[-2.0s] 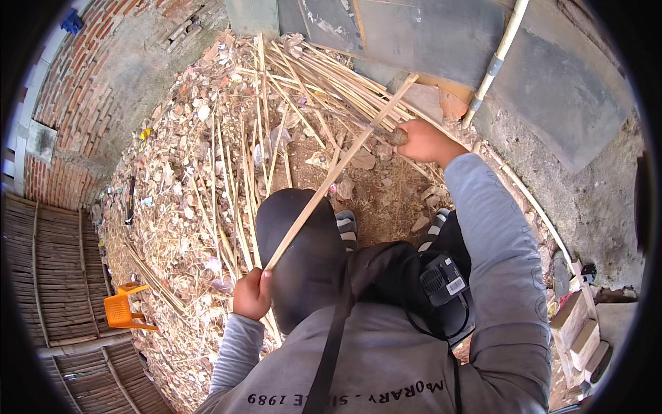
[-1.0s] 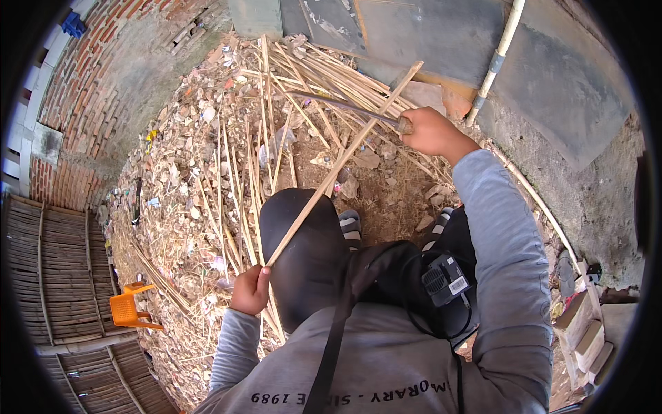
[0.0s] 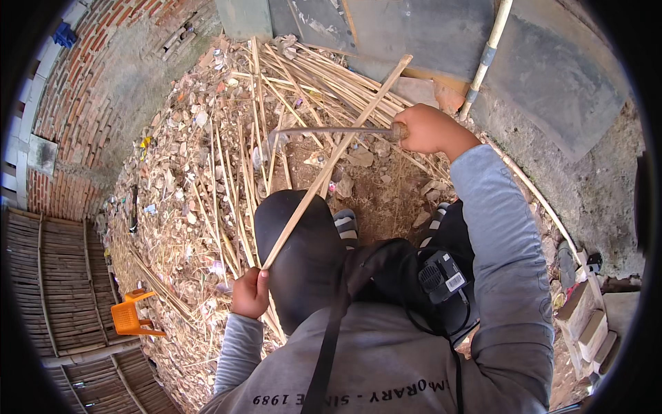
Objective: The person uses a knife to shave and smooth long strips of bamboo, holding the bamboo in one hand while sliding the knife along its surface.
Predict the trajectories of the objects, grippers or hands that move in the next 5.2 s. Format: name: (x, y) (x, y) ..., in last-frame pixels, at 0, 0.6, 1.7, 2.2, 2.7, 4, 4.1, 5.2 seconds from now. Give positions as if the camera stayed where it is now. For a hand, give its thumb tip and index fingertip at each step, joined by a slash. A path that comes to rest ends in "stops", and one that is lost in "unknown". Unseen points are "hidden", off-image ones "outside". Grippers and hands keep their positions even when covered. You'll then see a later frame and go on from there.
long bamboo strip: (330, 164) (338, 165) (324, 169) (321, 167) (319, 160) (317, 168) (317, 168) (331, 171)
long knife with wooden handle: (346, 129) (359, 112) (359, 104) (358, 118) (345, 112) (322, 161) (323, 155) (321, 151)
left hand: (267, 271)/(264, 283) (265, 266)/(258, 279) (251, 278)/(257, 294) (260, 274)/(254, 285) (254, 274)/(251, 287) (260, 276)/(264, 293) (260, 277)/(266, 294) (266, 278)/(259, 293)
right hand: (405, 143)/(399, 131) (412, 131)/(410, 122) (410, 131)/(405, 118) (410, 141)/(402, 127) (397, 136)/(393, 122) (386, 158)/(384, 149) (386, 159)/(382, 153) (383, 158)/(382, 146)

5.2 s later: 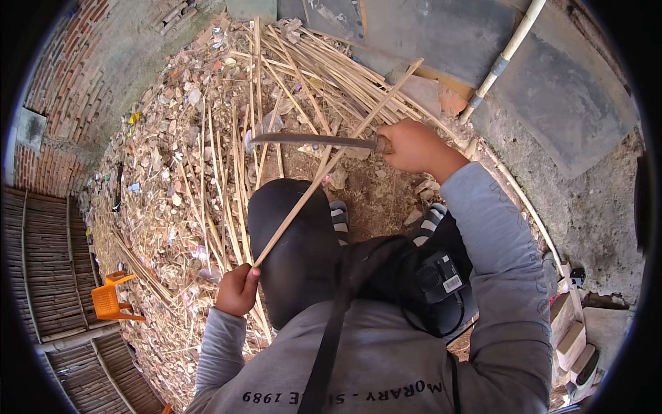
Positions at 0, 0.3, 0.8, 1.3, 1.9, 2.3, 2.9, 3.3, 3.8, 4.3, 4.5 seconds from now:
long bamboo strip: (333, 161) (339, 160) (331, 150) (336, 146) (337, 154) (339, 157) (339, 149) (325, 161) (318, 156) (309, 152) (315, 147)
long knife with wooden handle: (325, 140) (387, 102) (344, 119) (335, 140) (356, 120) (385, 103) (338, 129) (389, 89) (347, 113) (337, 140) (336, 142)
left hand: (258, 269)/(248, 284) (260, 263)/(249, 279) (259, 263)/(252, 281) (267, 258)/(256, 273) (268, 251)/(257, 268) (264, 251)/(256, 267) (266, 255)/(252, 267) (244, 265)/(240, 277) (255, 269)/(247, 274) (259, 273)/(254, 282) (254, 271)/(255, 281)
right hand: (387, 154)/(388, 142) (420, 133)/(418, 117) (400, 147)/(400, 132) (393, 156)/(396, 141) (401, 149)/(400, 136) (415, 130)/(412, 116) (401, 151)/(396, 140) (434, 123)/(432, 107) (410, 136)/(405, 120) (397, 152)/(393, 134) (396, 152)/(393, 137)

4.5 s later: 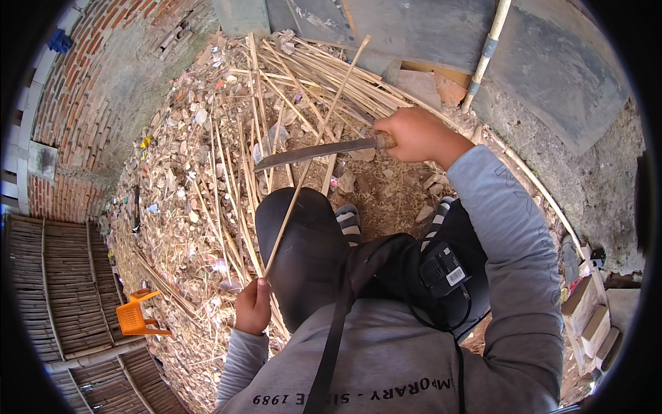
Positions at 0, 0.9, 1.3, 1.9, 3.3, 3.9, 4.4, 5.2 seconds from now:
long bamboo strip: (311, 155) (320, 160) (322, 164) (331, 161) (323, 158) stops
long knife with wooden handle: (329, 148) (319, 138) (325, 138) (376, 94) (332, 124) (310, 167) (318, 153) (311, 163)
left hand: (265, 279)/(268, 289) (273, 277)/(270, 289) (273, 276)/(269, 287) (273, 268)/(267, 278) (270, 272)/(271, 286) (272, 272)/(271, 284) (271, 269)/(268, 282) (268, 268)/(265, 280)
right hand: (388, 151)/(384, 136) (380, 151)/(377, 139) (390, 147)/(386, 137) (412, 121)/(409, 114) (388, 149)/(381, 137) (375, 164)/(371, 153) (378, 162)/(376, 153) (377, 155)/(377, 145)

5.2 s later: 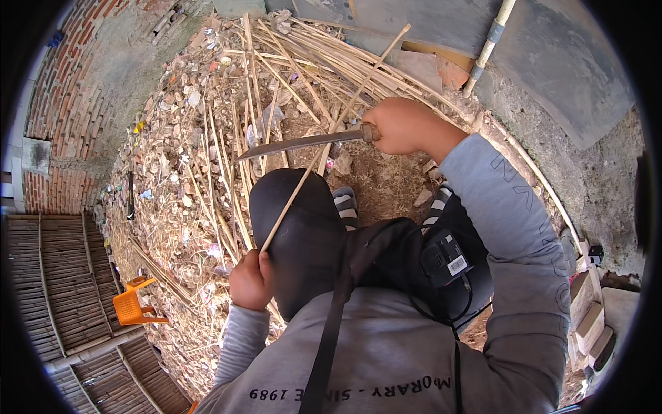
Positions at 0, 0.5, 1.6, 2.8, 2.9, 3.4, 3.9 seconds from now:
long knife with wooden handle: (313, 140) (338, 107) (324, 130) (320, 145) (324, 128) (317, 132) (312, 139)
right hand: (384, 135)/(385, 124) (394, 135)/(392, 125) (394, 131)/(390, 119) (386, 153)/(381, 141) (388, 147)/(383, 134) (379, 150)/(378, 138) (382, 139)/(376, 130)

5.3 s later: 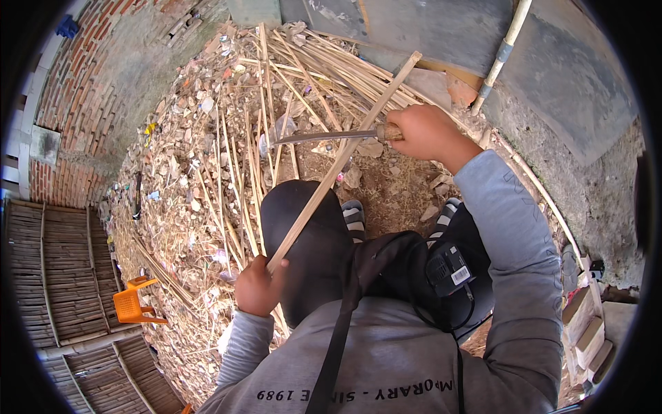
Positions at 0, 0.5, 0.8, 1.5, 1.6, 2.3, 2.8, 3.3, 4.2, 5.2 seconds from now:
long bamboo strip: (340, 161) (335, 153) (341, 151) (329, 142) (320, 140) (330, 143) (325, 141) (325, 144) (327, 152) (327, 152)
long knife with wooden handle: (342, 135) (318, 156) (329, 126) (321, 147) (310, 146) (326, 129) (334, 112) (313, 157) (321, 150) (329, 128)
left hand: (286, 261)/(268, 272) (281, 261)/(274, 272) (279, 256)/(274, 272) (277, 255)/(280, 271) (275, 254)/(278, 270) (275, 252)/(278, 269) (271, 254)/(277, 270) (272, 257)/(276, 274) (267, 261)/(272, 280) (268, 264)/(271, 283)
right hand: (396, 144)/(397, 128) (379, 164)/(377, 146) (385, 147)/(385, 134) (380, 161)/(376, 149) (377, 160)/(374, 148) (385, 149)/(382, 138) (393, 133)/(387, 117) (384, 150)/(380, 139) (389, 152)/(383, 143) (392, 142)/(389, 132)

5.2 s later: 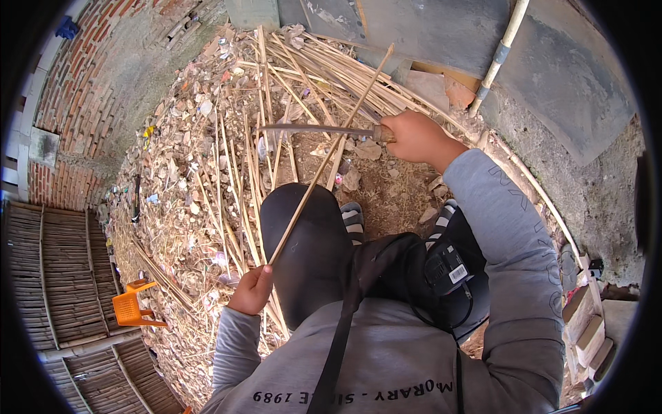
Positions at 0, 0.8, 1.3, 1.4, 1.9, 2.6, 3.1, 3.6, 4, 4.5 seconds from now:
long bamboo strip: (329, 154) (325, 169) (330, 169) (333, 164) (328, 159) (322, 155) (322, 158) (327, 161) (334, 161) (338, 162)
long knife with wooden handle: (331, 129) (335, 130) (332, 139) (360, 108) (381, 92) (334, 121) (328, 141) (362, 106) (324, 151) (355, 109)
left hand: (269, 265)/(272, 284) (259, 279)/(261, 297) (259, 277)/(259, 292) (260, 274)/(261, 291) (261, 273)/(263, 288) (260, 274)/(268, 285) (261, 274)/(265, 291) (265, 268)/(268, 285) stops
right hand: (394, 144)/(391, 134) (401, 142)/(397, 131) (404, 140)/(396, 128) (408, 134)/(402, 122) (419, 118)/(417, 111) (403, 136)/(396, 124) (394, 147)/(388, 137) (400, 139)/(397, 130) (392, 159)/(381, 143) (407, 136)/(401, 124)

